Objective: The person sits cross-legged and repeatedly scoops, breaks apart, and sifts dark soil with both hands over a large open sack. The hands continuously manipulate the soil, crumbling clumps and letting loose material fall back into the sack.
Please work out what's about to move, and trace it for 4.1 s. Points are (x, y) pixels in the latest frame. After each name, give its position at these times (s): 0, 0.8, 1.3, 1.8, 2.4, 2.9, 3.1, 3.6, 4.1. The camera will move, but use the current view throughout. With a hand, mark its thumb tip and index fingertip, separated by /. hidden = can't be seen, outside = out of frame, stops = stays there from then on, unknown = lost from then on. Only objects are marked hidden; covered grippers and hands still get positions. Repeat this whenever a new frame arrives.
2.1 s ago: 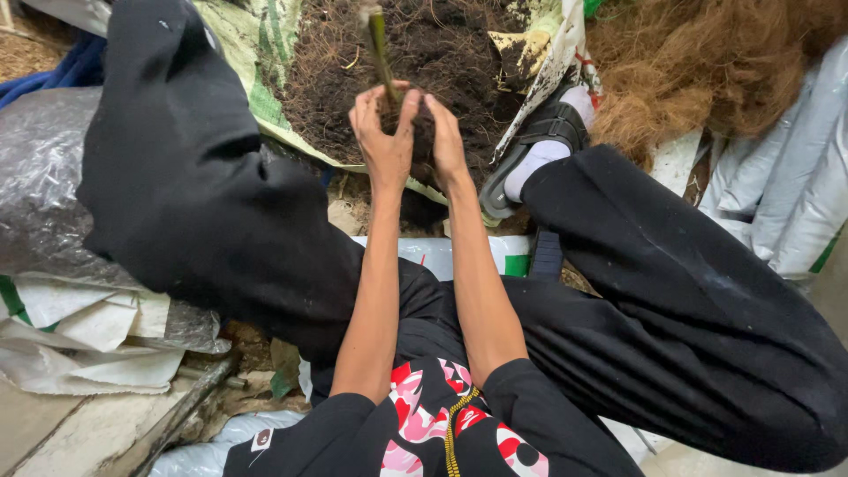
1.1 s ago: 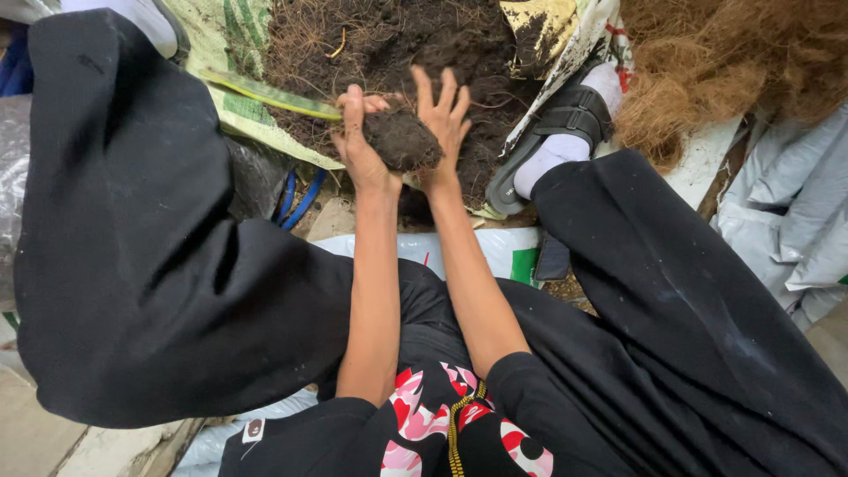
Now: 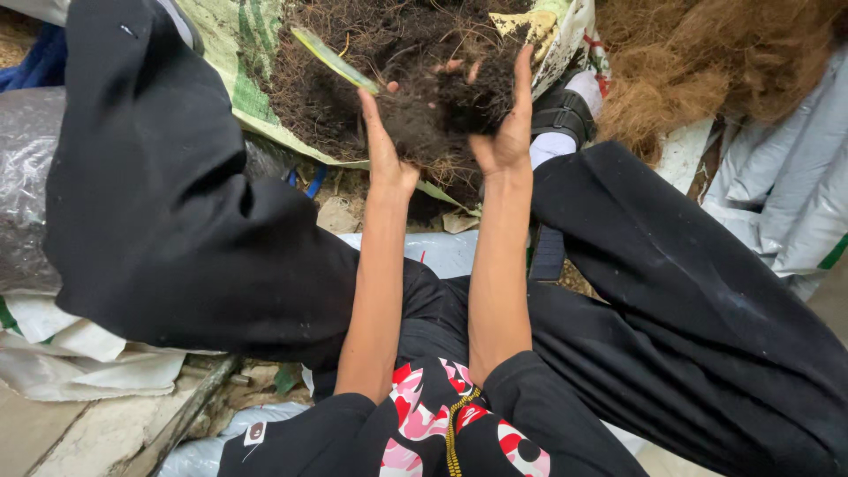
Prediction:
snake plant cutting with soil root ball: (404, 113) (427, 119) (427, 123) (387, 104) (400, 113) (400, 114) (397, 110) (372, 112) (385, 112)
left hand: (358, 90)/(395, 84) (410, 100)/(425, 86) (412, 109)/(413, 87) (386, 108)/(373, 87) (365, 101)/(385, 81) (377, 106)/(385, 88) (366, 105)/(371, 86) (390, 105)/(364, 92) (349, 107)/(353, 91)
right hand: (533, 50)/(479, 73) (504, 62)/(461, 66) (511, 62)/(475, 58) (399, 100)/(407, 89) (402, 152)/(412, 102) (431, 104)/(432, 88) (455, 84)/(455, 60) (405, 166)/(432, 108) (448, 106)/(449, 104)

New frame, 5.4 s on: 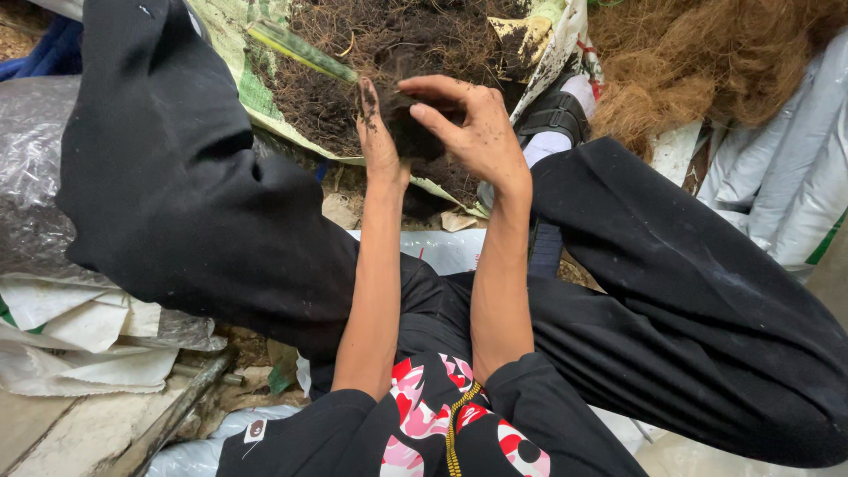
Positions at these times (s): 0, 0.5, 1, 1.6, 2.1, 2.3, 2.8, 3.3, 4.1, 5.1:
snake plant cutting with soil root ball: (395, 106) (398, 105) (389, 110) (386, 91) (372, 97) (379, 92) (393, 104) (409, 95) (397, 86) (390, 107)
left hand: (368, 93)/(381, 79) (385, 81)/(383, 70) (410, 84)/(399, 86) (410, 74)/(380, 61) (370, 95)/(335, 93) (372, 94)/(343, 88) (355, 78)/(390, 76) (374, 88)/(381, 78) (413, 103)/(398, 75) (408, 86)/(400, 83)
right hand: (419, 115)/(412, 89) (424, 75)/(425, 63) (424, 92)/(392, 95) (434, 88)/(397, 84) (383, 141)/(410, 88) (385, 126)/(410, 104) (475, 69)/(474, 73) (438, 70)/(434, 56) (436, 96)/(433, 57) (429, 86)/(387, 86)

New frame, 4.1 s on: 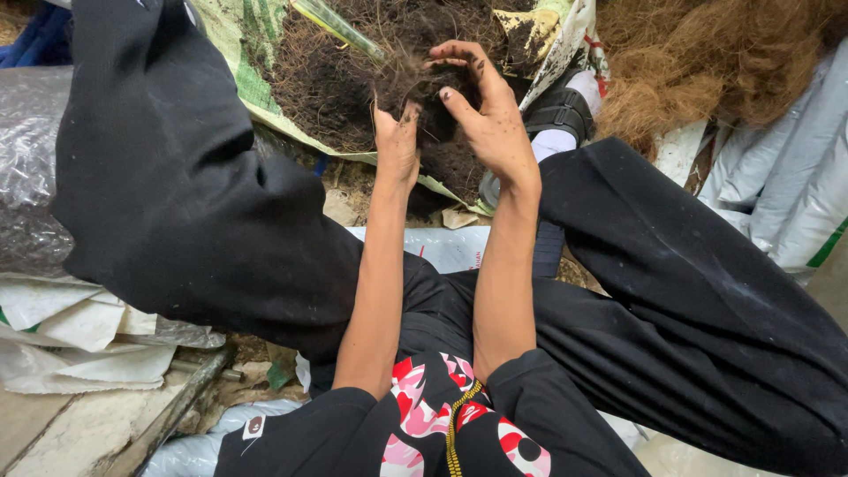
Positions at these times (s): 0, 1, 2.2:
snake plant cutting with soil root ball: (400, 82) (393, 104) (396, 105)
left hand: (417, 100)/(401, 70) (412, 83)/(403, 79) (364, 81)/(385, 75)
right hand: (442, 96)/(440, 55) (433, 83)/(390, 82) (404, 118)/(407, 99)

